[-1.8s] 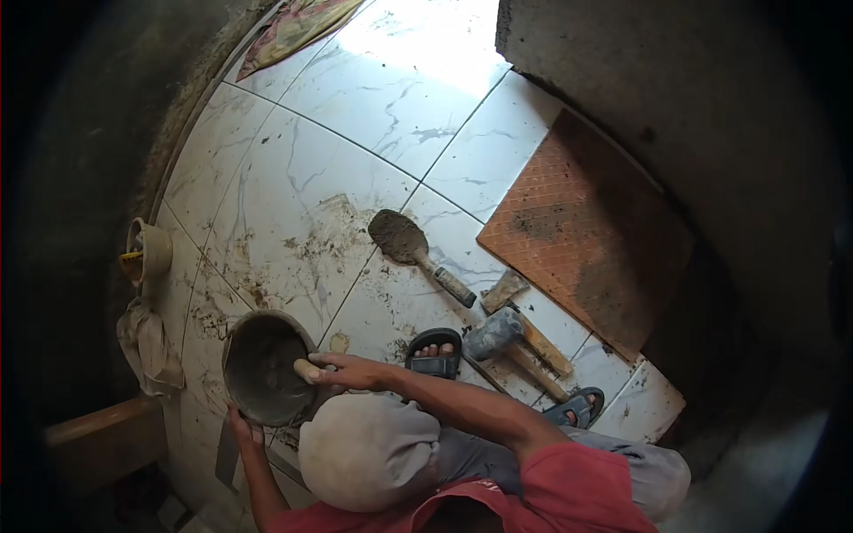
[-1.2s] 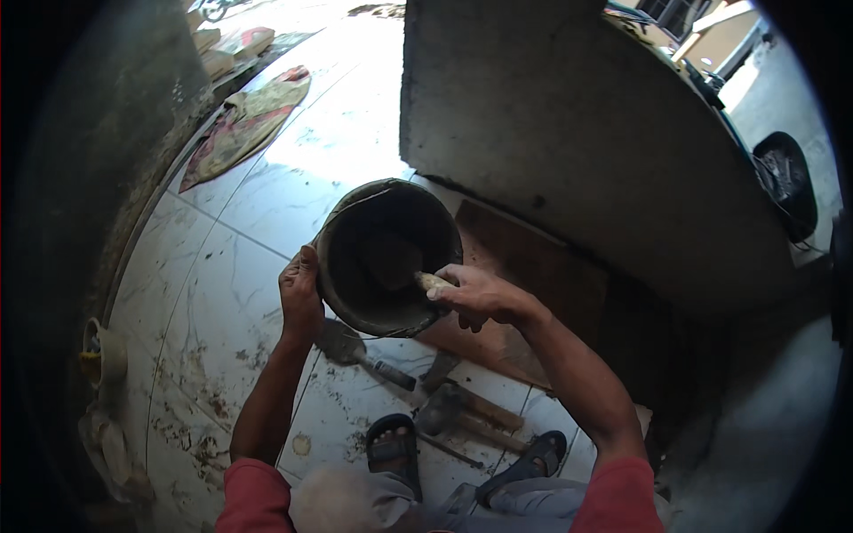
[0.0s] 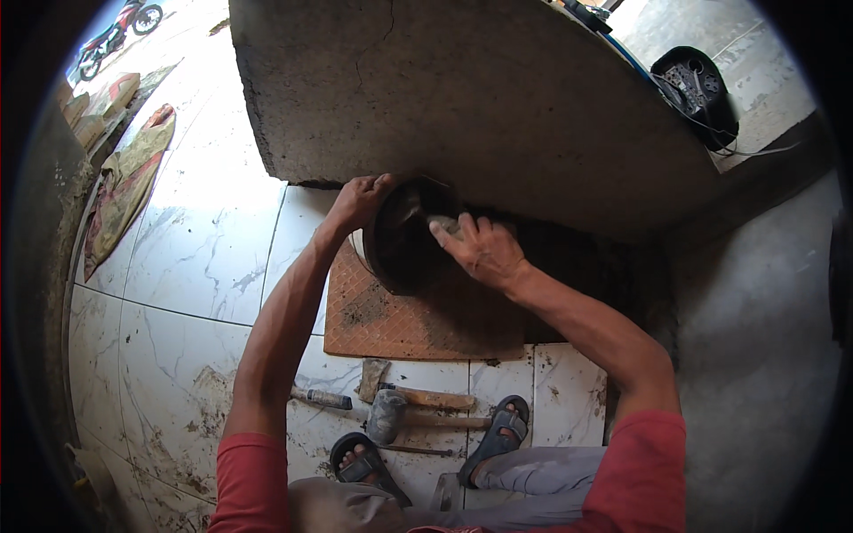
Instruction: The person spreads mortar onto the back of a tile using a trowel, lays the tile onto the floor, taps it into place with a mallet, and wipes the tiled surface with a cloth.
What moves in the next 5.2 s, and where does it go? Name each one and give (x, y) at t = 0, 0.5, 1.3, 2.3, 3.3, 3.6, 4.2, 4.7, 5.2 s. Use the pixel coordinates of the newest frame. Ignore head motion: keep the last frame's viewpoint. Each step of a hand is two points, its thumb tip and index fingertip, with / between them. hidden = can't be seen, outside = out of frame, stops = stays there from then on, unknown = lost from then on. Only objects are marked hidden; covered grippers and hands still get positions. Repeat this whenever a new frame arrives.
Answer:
mortar bucket with wire handle: (411, 236) (417, 242) (404, 246) (408, 247) (404, 250) (407, 251) (407, 253) (412, 244) (415, 242)
trowel with light wooden handle: (425, 217) (443, 270) (417, 279) (446, 244) (446, 261) (438, 256) (439, 254) (445, 247) (439, 236)
left hand: (387, 175)/(382, 188) (409, 181)/(399, 193) (388, 187)/(383, 194) (400, 186)/(394, 189) (403, 191)/(395, 196) (404, 190)/(393, 196) (406, 194)/(399, 196) (409, 183)/(399, 191) (408, 185)/(397, 191)
right hand: (461, 246)/(440, 227) (455, 293)/(452, 266) (442, 311)/(430, 283) (464, 283)/(459, 251) (468, 291)/(456, 262) (458, 293)/(448, 264) (462, 288)/(447, 261) (460, 286)/(454, 254) (459, 277)/(448, 245)

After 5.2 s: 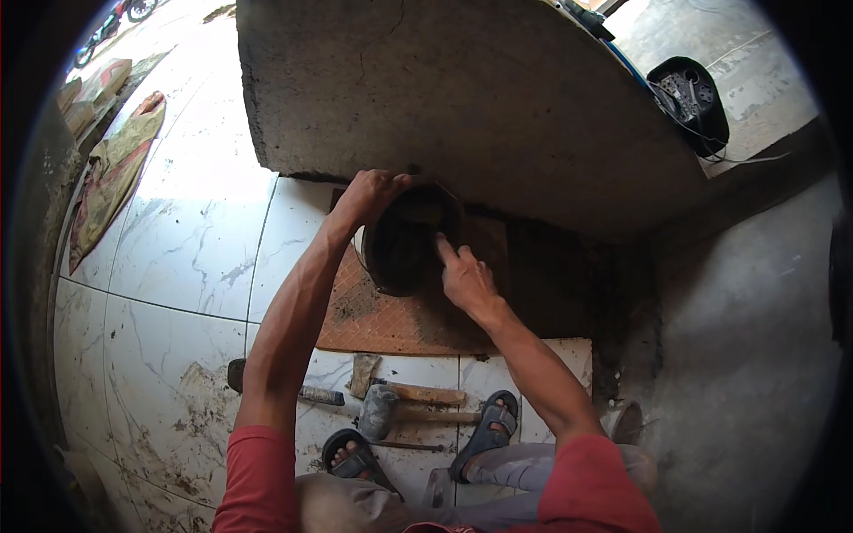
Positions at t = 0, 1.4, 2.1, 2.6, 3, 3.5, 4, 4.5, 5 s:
mortar bucket with wire handle: (412, 237) (408, 239) (417, 247) (410, 255) (397, 242) (358, 216) (371, 235) (373, 237) (374, 243)
trowel with light wooden handle: (435, 232) (438, 264) (466, 254) (424, 290) (405, 292) (478, 285) (420, 253) (409, 257) (403, 258)
left hand: (408, 179)/(395, 185) (403, 176)/(391, 186) (430, 190)/(422, 195) (407, 218)/(402, 219) (368, 199)/(367, 204) (307, 185)/(324, 190) (350, 187)/(353, 191) (356, 185)/(356, 188) (367, 189)/(362, 195)
right hand: (454, 273)/(443, 241) (459, 295)/(445, 263) (466, 273)/(465, 248) (435, 311)/(434, 300) (425, 324)/(416, 307) (480, 328)/(482, 304) (437, 293)/(441, 261) (423, 293)/(415, 264) (430, 287)/(414, 262)

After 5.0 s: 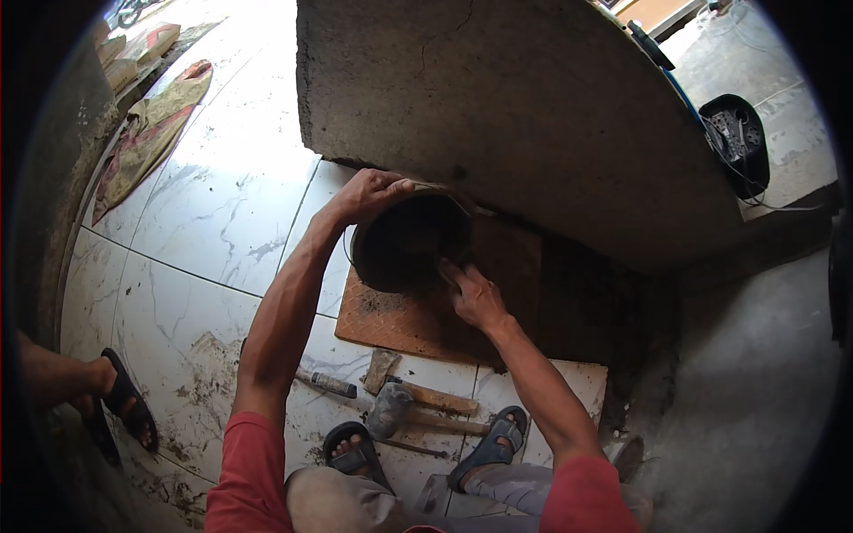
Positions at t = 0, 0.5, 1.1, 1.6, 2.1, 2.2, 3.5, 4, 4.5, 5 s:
mortar bucket with wire handle: (412, 240) (412, 239) (418, 242) (425, 242) (427, 242) (414, 232) (194, 287) stops
trowel with light wooden handle: (439, 259) (451, 272) (457, 269) (437, 287) (437, 297) (451, 293) (442, 327) (479, 301) (488, 312) (432, 324)
left hand: (413, 184)/(406, 189) (419, 182)/(410, 188) (434, 185)/(423, 188) (466, 202)/(452, 205) (442, 191)/(434, 190) (422, 176)/(415, 180) (132, 332)/(152, 320) (137, 352)/(157, 329) (164, 369)/(181, 346) (232, 361)/(241, 355)
right hand: (461, 292)/(448, 265) (469, 297)/(458, 270) (480, 297)/(461, 273) (439, 299)/(446, 269) (474, 330)/(450, 322) (495, 340)/(468, 324) (465, 339)/(457, 345) (494, 311)/(476, 322) (491, 331)/(494, 329) (447, 336)/(452, 338)

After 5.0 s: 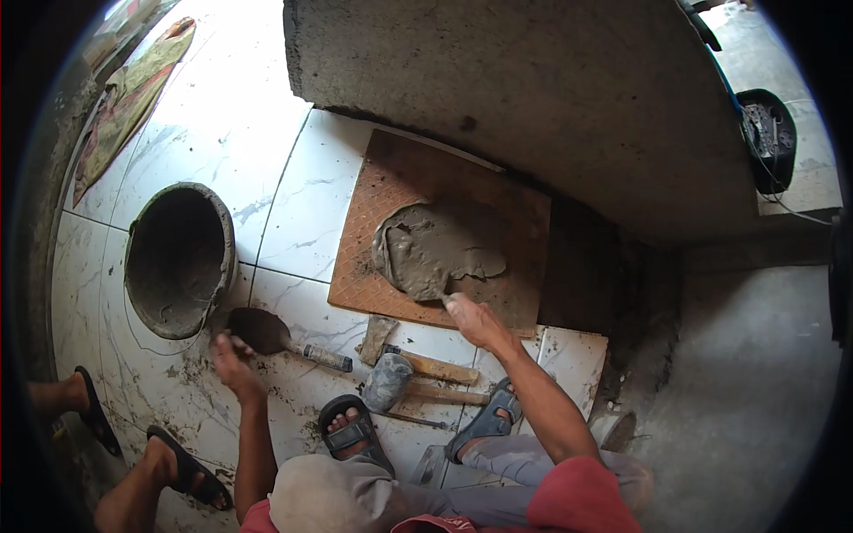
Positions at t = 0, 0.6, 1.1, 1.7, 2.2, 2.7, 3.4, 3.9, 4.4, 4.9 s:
trowel with light wooden handle: (435, 286) (417, 278) (492, 234) (408, 274) (409, 287) (440, 289) (485, 287) (514, 262) (531, 277) (526, 276)
left hand: (220, 337)/(229, 328) (349, 319)/(334, 295) (350, 317)/(336, 294) (351, 314)/(337, 293) (342, 311)/(336, 296) (334, 311)/(333, 302) (332, 305)/(329, 301) (331, 305)/(330, 300) (332, 310)/(331, 295) (323, 325)/(327, 294)
right hand: (451, 301)/(456, 302) (443, 295)/(446, 293) (498, 246)/(501, 255) (431, 276)/(422, 294) (439, 298)/(432, 309) (461, 301)/(466, 299) (505, 288)/(503, 295) (536, 274)/(539, 284) (556, 285)/(563, 286) (555, 268)/(556, 277)

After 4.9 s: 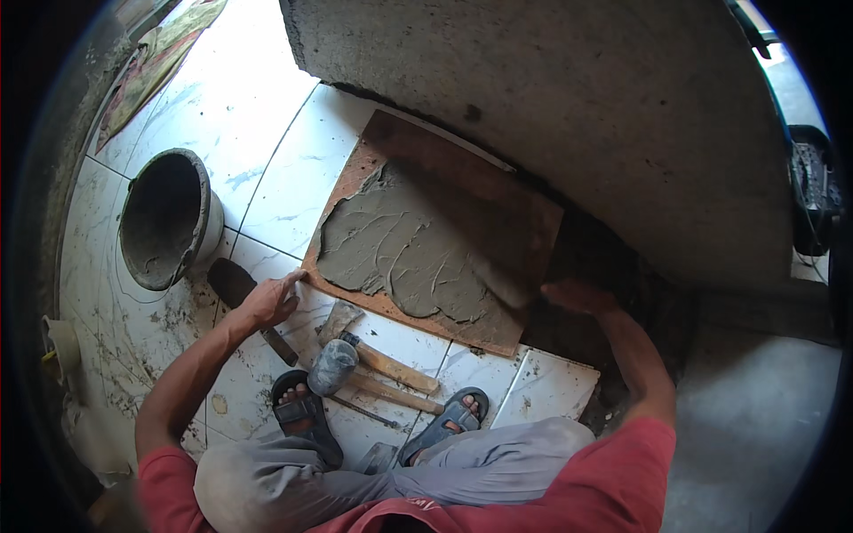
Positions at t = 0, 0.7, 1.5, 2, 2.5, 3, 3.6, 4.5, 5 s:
trowel with light wooden handle: (517, 288) (518, 305) (532, 281) (545, 305) (529, 429) (508, 517) outside outside outside
left hand: (292, 300)/(301, 271) (290, 295)/(296, 270) (301, 292)/(306, 277) (301, 277)/(303, 271) (349, 305)/(333, 299) (402, 404)/(401, 383) (388, 400)/(380, 383) (397, 405)/(387, 388) (400, 401)/(389, 385)
right hand: (549, 285)/(551, 295) (541, 319)/(547, 318) (553, 292)/(557, 294) (558, 332)/(563, 334) (507, 456)/(514, 460) (482, 525)/(486, 530) outside outside outside

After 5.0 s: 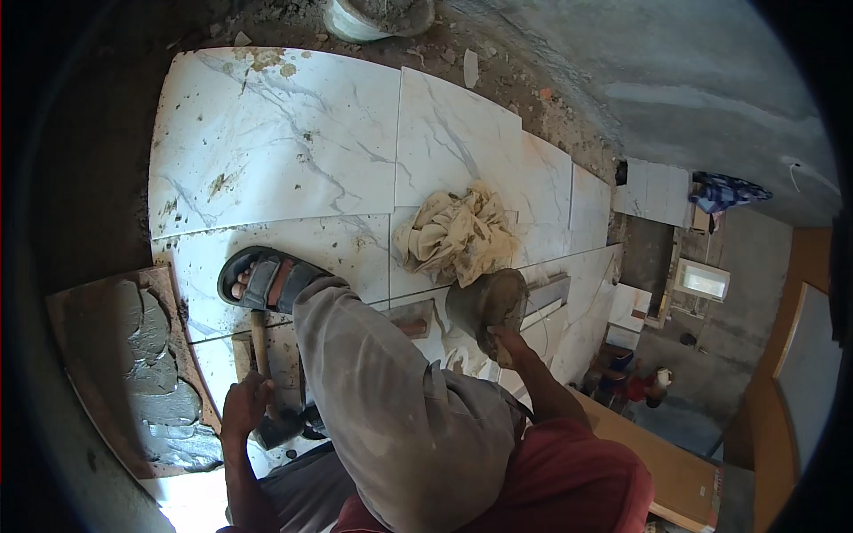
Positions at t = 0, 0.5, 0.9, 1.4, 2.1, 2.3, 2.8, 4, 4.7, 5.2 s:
trowel with light wooden handle: (496, 320) (492, 326) (493, 327) (504, 327) (441, 206) (235, 210) (123, 355) (99, 318) (141, 391) (120, 354)
left hand: (271, 381)/(265, 386) (272, 381)/(267, 384) (271, 384)/(264, 387) (271, 383)/(265, 385) (283, 383)/(274, 377) (291, 385)/(281, 381) (275, 399)/(264, 400) (307, 494)/(296, 491) (311, 505)/(303, 501) (318, 510)/(310, 512)
right hand: (488, 328)/(488, 335) (488, 330)/(482, 337) (487, 331)/(480, 340) (499, 333)/(491, 342) (437, 254)/(444, 243) (286, 248)/(288, 232) (139, 329)/(122, 332) (103, 315)/(115, 302) (135, 379)/(144, 367) (115, 348)/(115, 327)

